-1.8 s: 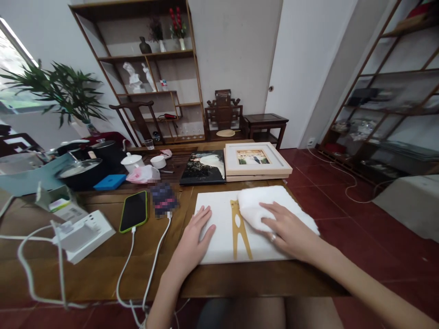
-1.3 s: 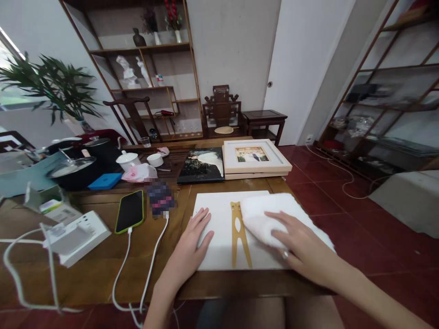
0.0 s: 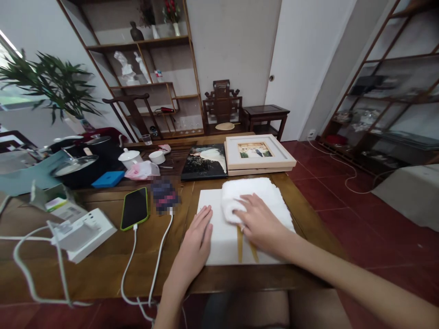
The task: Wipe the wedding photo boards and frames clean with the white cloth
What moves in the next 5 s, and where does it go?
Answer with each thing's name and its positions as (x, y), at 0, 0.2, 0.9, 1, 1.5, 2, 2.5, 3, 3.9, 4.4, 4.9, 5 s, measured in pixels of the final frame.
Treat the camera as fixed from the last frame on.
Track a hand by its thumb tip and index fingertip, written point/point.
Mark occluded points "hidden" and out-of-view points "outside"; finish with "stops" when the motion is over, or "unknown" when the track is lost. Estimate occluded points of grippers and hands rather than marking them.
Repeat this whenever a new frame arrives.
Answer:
white cloth: (254, 203) (263, 248) (249, 226) (256, 253) (240, 197) (253, 227) (223, 192) (293, 223) (298, 234) (277, 202) (280, 247) (280, 254)
left hand: (211, 226)/(214, 210) (211, 225)/(215, 210) (209, 226)/(214, 211) (208, 226)/(214, 211) (203, 220)/(207, 204) (209, 223)/(210, 209) (210, 224)/(213, 211) stops
right hand: (240, 223)/(232, 217) (237, 290)/(235, 281) (231, 254)/(221, 246) (230, 295)/(228, 288) (225, 213)/(216, 206) (241, 259)/(233, 250) (214, 203)/(209, 204) (302, 254)/(286, 253) (303, 267)/(282, 262) (271, 219)/(260, 219) (268, 295)/(258, 289) (269, 307)/(260, 301)

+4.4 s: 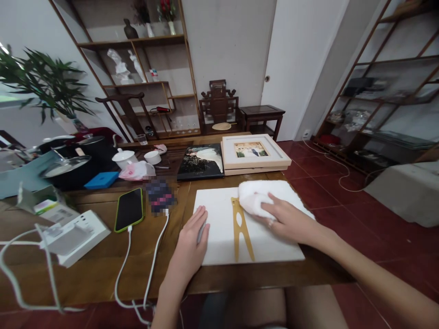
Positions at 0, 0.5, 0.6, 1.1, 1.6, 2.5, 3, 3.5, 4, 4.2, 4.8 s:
white cloth: (273, 201) (276, 246) (277, 253) (255, 197) (264, 246) (263, 262) (238, 193) (250, 238) (230, 213) (240, 255) (217, 192)
left hand: (208, 225)/(212, 212) (209, 225)/(212, 212) (209, 225)/(211, 212) (208, 225)/(210, 211) (209, 226)/(210, 212) (208, 225)/(210, 212) (208, 225)/(210, 212) (207, 225)/(211, 212) (194, 218)/(201, 204) (194, 219)/(200, 203) (208, 222)/(215, 215)
right hand: (267, 218)/(256, 218) (265, 294)/(255, 288) (266, 305)/(257, 300) (243, 217)/(234, 214) (250, 293)/(241, 283) (232, 307)/(233, 300) (224, 211)/(217, 206) (231, 280)/(222, 266) (212, 241)/(206, 233) (219, 312)/(215, 298) (200, 207)/(200, 208)

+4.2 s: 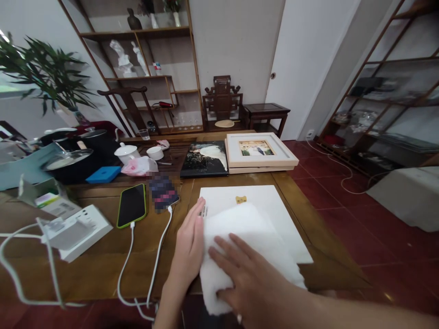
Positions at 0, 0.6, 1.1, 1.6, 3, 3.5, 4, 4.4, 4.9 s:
white cloth: (246, 256) (222, 191) (266, 189) (312, 262) (278, 191) (310, 253) (275, 198) (265, 222) (268, 226)
left hand: (200, 217)/(205, 201) (213, 221)/(220, 214) (212, 223)/(216, 212) stops
right hand: (225, 313)/(220, 299) (204, 205)/(204, 206) (252, 199)/(248, 201) (316, 317)/(297, 313) (267, 202)/(264, 205) (306, 292)/(290, 291) (261, 207)/(254, 209) (242, 251)/(233, 240) (255, 252)/(243, 243)

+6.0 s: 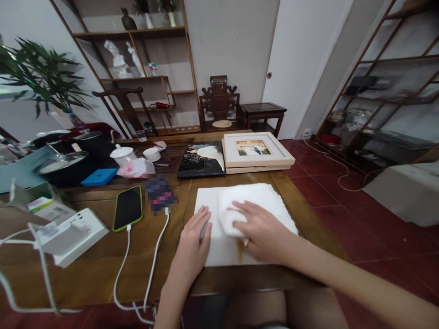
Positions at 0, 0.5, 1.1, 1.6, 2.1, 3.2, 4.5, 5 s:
white cloth: (254, 212) (244, 191) (249, 218) (236, 236) (247, 205) (279, 200) (313, 262) (268, 201)
left hand: (211, 225)/(213, 213) (210, 224)/(214, 213) (209, 224)/(213, 213) (189, 225)/(204, 204) (206, 223)/(211, 209) (205, 223)/(213, 215) stops
right hand: (242, 239)/(233, 232) (227, 206)/(225, 205) (238, 249)/(228, 239) (212, 278)/(209, 270) (241, 229)/(232, 219) (271, 221)/(264, 220) (314, 307)/(303, 312) (249, 213)/(251, 213)

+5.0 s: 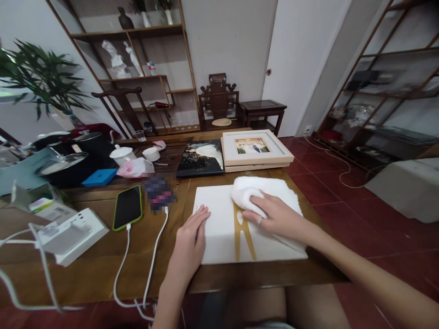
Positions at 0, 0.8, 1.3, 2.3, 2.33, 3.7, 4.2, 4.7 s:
white cloth: (265, 199) (254, 204) (259, 228) (253, 231) (256, 242) (246, 206) (230, 232) (243, 201)
left hand: (205, 222)/(213, 214) (205, 222)/(213, 215) (204, 223)/(214, 215) (203, 222)/(210, 211) (204, 222)/(210, 211) (203, 222)/(210, 211) (191, 221)/(199, 202) (206, 223)/(213, 213)
right hand: (247, 211)/(249, 211) (248, 225)/(238, 223) (239, 266)/(231, 255) (231, 274)/(225, 261) (232, 283)/(228, 271) (232, 227)/(224, 220) (217, 278)/(211, 267) (229, 218)/(225, 215)

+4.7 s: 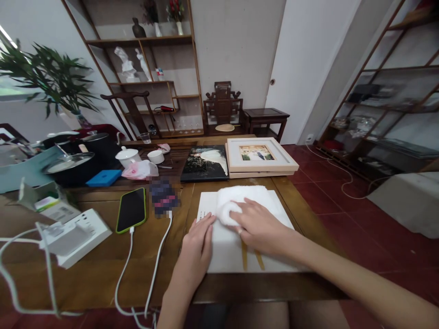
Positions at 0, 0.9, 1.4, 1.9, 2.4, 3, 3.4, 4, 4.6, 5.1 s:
white cloth: (248, 208) (284, 211) (286, 222) (285, 220) (293, 240) (305, 270) (272, 213) (305, 264) (261, 198) (290, 277)
right hand: (235, 225)/(230, 222) (288, 234)/(282, 240) (284, 249)/(281, 251) (297, 250)/(285, 253) unknown

